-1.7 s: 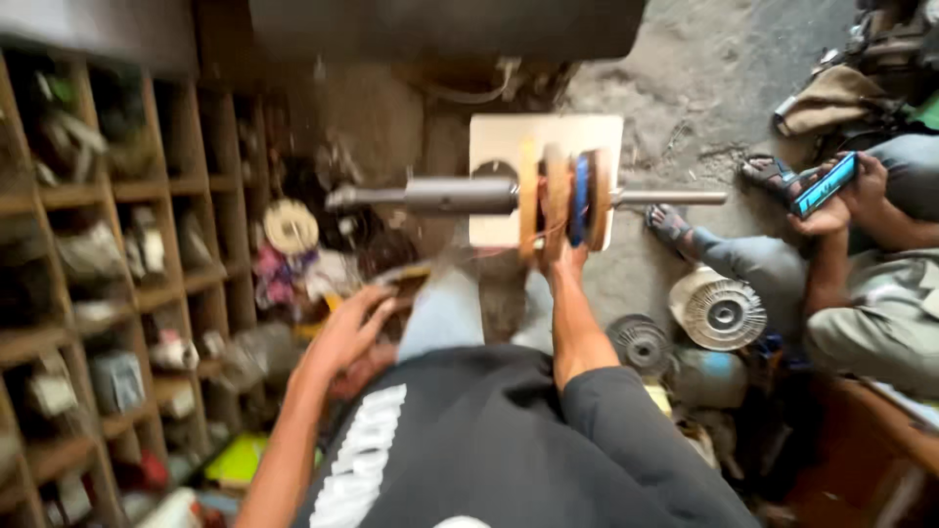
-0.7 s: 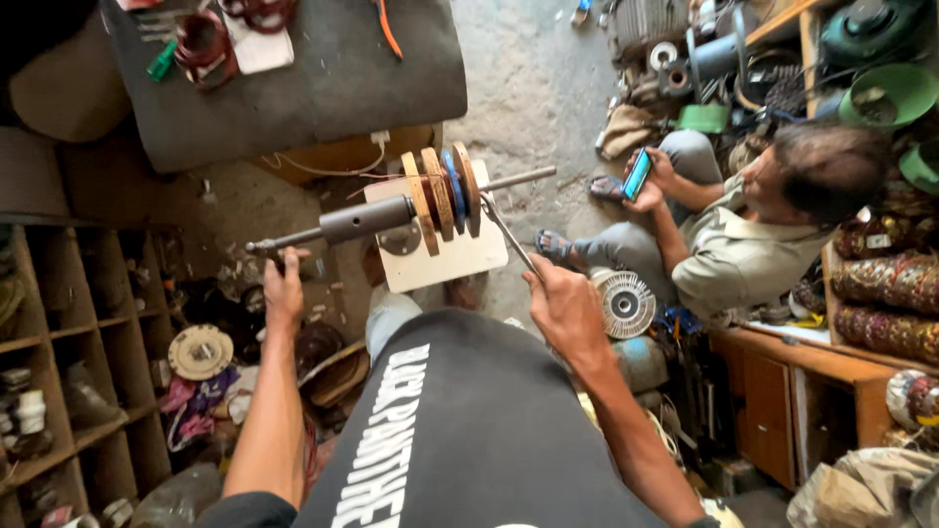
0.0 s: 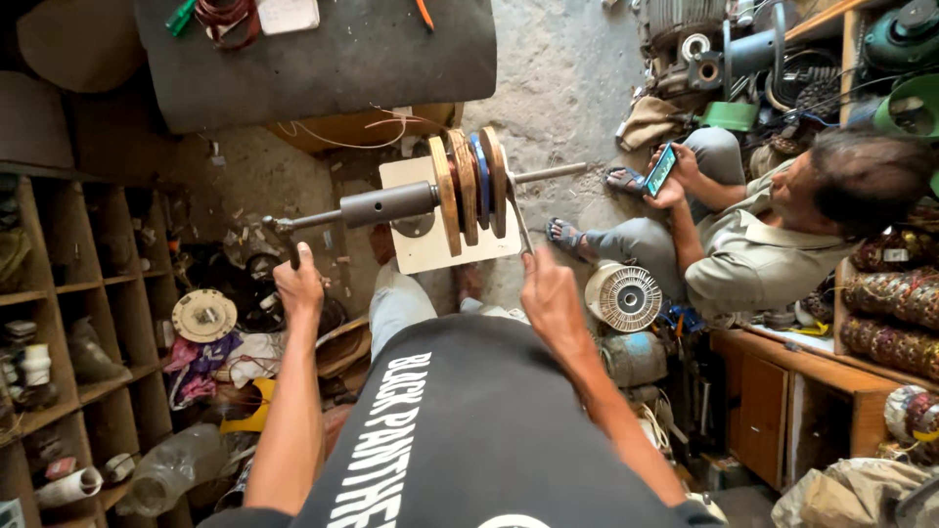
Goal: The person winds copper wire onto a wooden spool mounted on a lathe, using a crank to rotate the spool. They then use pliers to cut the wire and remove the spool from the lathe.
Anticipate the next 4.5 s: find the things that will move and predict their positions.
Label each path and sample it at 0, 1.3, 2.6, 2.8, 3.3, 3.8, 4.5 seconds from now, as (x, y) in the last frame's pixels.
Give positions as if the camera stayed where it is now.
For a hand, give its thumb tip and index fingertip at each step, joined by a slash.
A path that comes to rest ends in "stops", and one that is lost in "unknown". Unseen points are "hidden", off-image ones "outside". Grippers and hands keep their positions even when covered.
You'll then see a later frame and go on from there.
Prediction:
wooden spool with copper wire and blue disc: (462, 189) (462, 189) (462, 189) (462, 189) (462, 189) (462, 189) (448, 176)
steel open-ended wrench: (519, 220) (511, 91) (527, 137) (542, 118) (508, 225) (495, 232) (478, 243)
small metal nut: (511, 180) (513, 168) (515, 186) (515, 163) (510, 198) (474, 215) hidden
left hand: (299, 244)/(315, 277) (302, 231)/(315, 259) (301, 231)/(316, 258) (298, 231)/(313, 262) (312, 245)/(304, 250) (464, 339)/(478, 324) (506, 193)/(501, 163)
right hand: (527, 258)/(530, 264) (506, 52)/(522, 23) (517, 97)/(529, 83) (586, 58)/(596, 57) (497, 258)/(497, 262) (475, 231)/(483, 231) (515, 176)/(512, 174)

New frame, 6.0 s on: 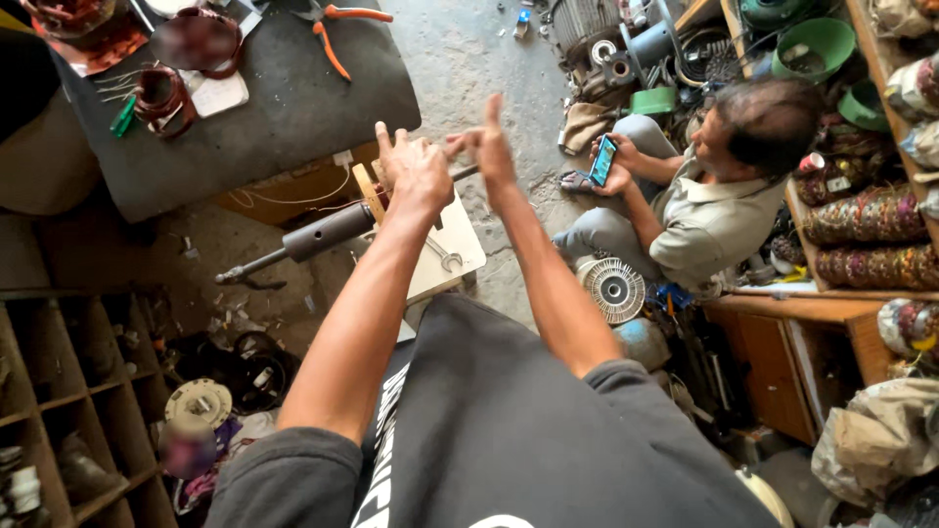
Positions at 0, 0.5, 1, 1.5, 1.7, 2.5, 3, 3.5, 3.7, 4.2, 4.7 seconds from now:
right hand: (472, 115)/(450, 148) (445, 120)/(462, 160) (477, 101)/(453, 149) (478, 152)/(478, 193) (451, 196)/(471, 230) (464, 184)/(460, 219) (463, 175)/(463, 221) (467, 178)/(468, 221) (463, 195)/(477, 224) (473, 200)/(483, 238) (471, 204)/(480, 225)

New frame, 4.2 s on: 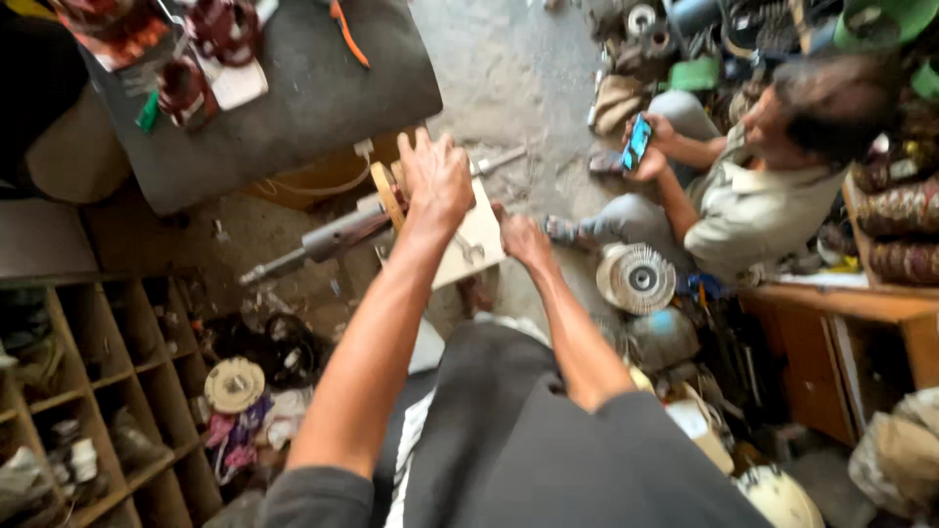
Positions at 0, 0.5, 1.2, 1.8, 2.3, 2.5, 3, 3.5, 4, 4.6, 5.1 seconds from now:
wooden spool with copper wire and blue disc: (398, 191) (396, 189) (399, 192) (398, 197) (399, 196) (398, 194) (400, 198) (405, 193) (409, 200) stops
small metal nut: (486, 166) (486, 166) (493, 165) (496, 168) (500, 166) (502, 162) (508, 167) (511, 159) (513, 167) (522, 159) (526, 165)
right hand: (492, 198)/(502, 235) (489, 202)/(499, 222) (502, 176)/(494, 204) (498, 162)/(496, 186) (502, 169)/(501, 186) (500, 187)/(508, 209) (500, 185)/(513, 201) (513, 168)/(515, 185) (515, 175)/(509, 184) (527, 178)/(528, 196) (526, 190)/(541, 203)

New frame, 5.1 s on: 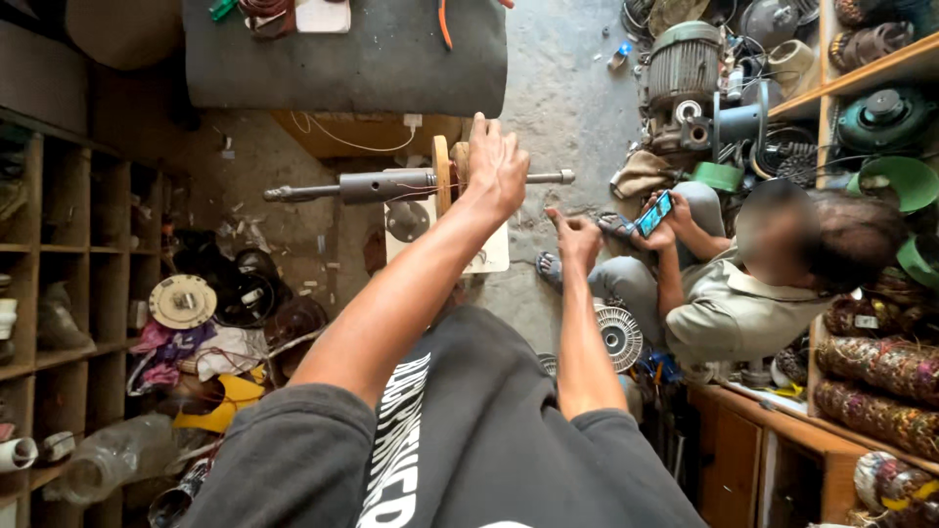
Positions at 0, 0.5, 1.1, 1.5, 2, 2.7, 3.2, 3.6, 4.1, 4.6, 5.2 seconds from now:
small metal nut: (566, 176) (564, 172) (572, 175) (571, 174) (577, 181) (584, 190) hidden hidden hidden hidden hidden
left hand: (515, 170)/(512, 159) (506, 175)/(505, 162) (508, 170)/(506, 159) (507, 173)/(505, 162) (512, 175)/(514, 150) (501, 183)/(503, 159) (505, 175)/(506, 150) (504, 171)/(503, 151) (500, 170)/(500, 150) (510, 176)/(503, 158) (474, 110)/(507, 95)
right hand: (553, 202)/(562, 220) (554, 194)/(557, 210) (586, 173)/(579, 167) (578, 171)/(568, 167) (523, 202)/(527, 174) (579, 200)/(581, 186) (481, 238)/(490, 234) (475, 232)/(487, 226) (477, 241)/(492, 236) (486, 237)/(504, 232) (438, 217)/(501, 187)

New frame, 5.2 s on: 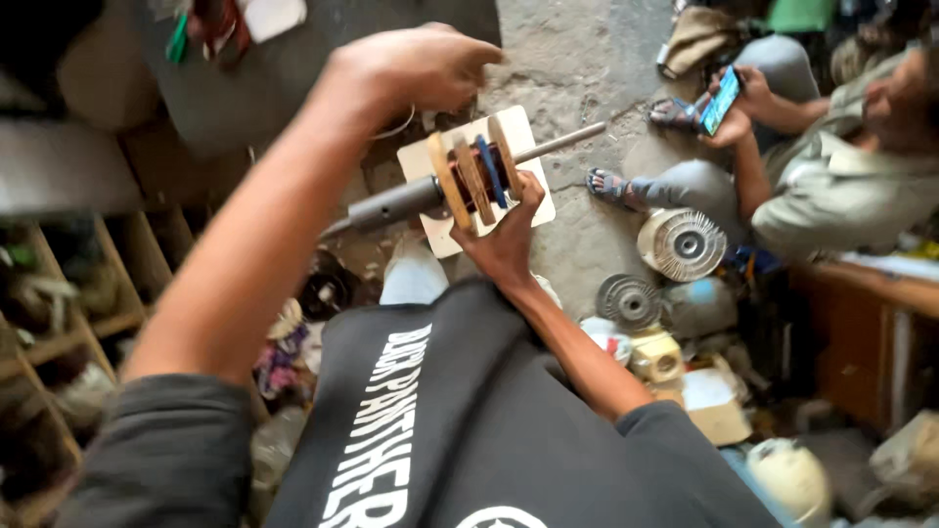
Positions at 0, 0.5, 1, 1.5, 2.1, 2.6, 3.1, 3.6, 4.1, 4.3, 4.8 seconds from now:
wooden spool with copper wire and blue disc: (469, 176) (472, 171) (655, 108) (697, 52) (381, 133) (347, 98) (376, 34) (385, 48) (386, 30) (385, 22) (419, 48)
oval wooden end plate: (505, 158) (504, 141) (728, 65) outside (305, 20) outside outside outside outside outside outside
left hand: (461, 91)/(499, 53) (433, 140)/(501, 102) (643, 73)/(737, 17) outside (257, 68)/(238, 7) (230, 42)/outside outside outside outside outside outside
right hand: (454, 219)/(517, 171) (454, 197)/(518, 149) (637, 144)/(745, 72) (810, 9)/outside (377, 74)/(331, 25) (320, 57)/outside outside (384, 5)/outside (391, 7)/outside (382, 4)/outside outside/(415, 8)

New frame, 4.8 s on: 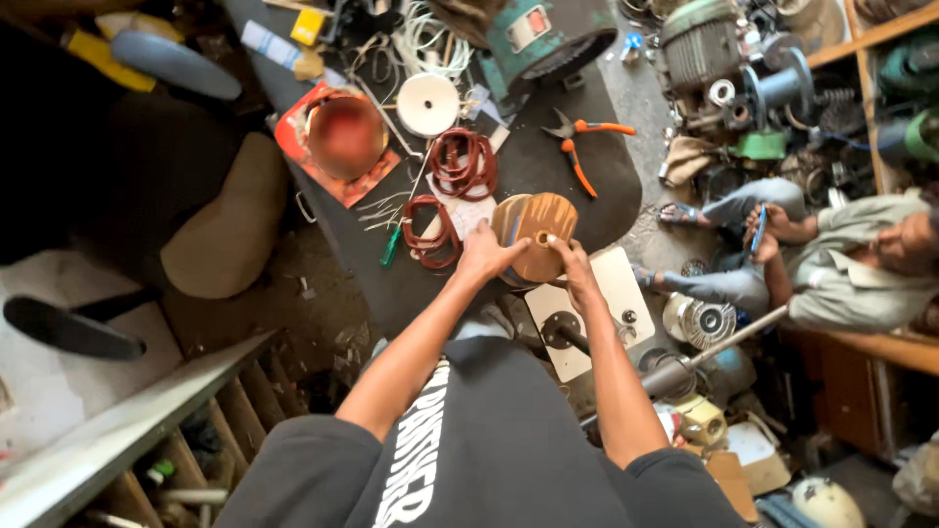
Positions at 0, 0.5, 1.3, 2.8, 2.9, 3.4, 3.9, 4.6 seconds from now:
wooden spool with copper wire and blue disc: (524, 241) (534, 260) (508, 265) (510, 265) (511, 263) (515, 251) (537, 249) (529, 251)
oval wooden end plate: (541, 238) (558, 259) (537, 249) (531, 264) (532, 262) (537, 254) (581, 150) (572, 169)
left hand: (527, 243)/(480, 223) (544, 280)/(498, 262) (522, 302)/(506, 302) (473, 290)/(466, 280) (473, 293)/(466, 285) (450, 314)/(446, 306) (423, 324)/(419, 315) (524, 270)/(520, 247)
right hand: (553, 240)/(554, 238) (568, 262)/(565, 244) (541, 258)/(508, 222) (534, 262)/(519, 221) (536, 262)/(520, 214) (548, 283)/(533, 217) (603, 167)/(602, 153) (546, 256)/(550, 237)

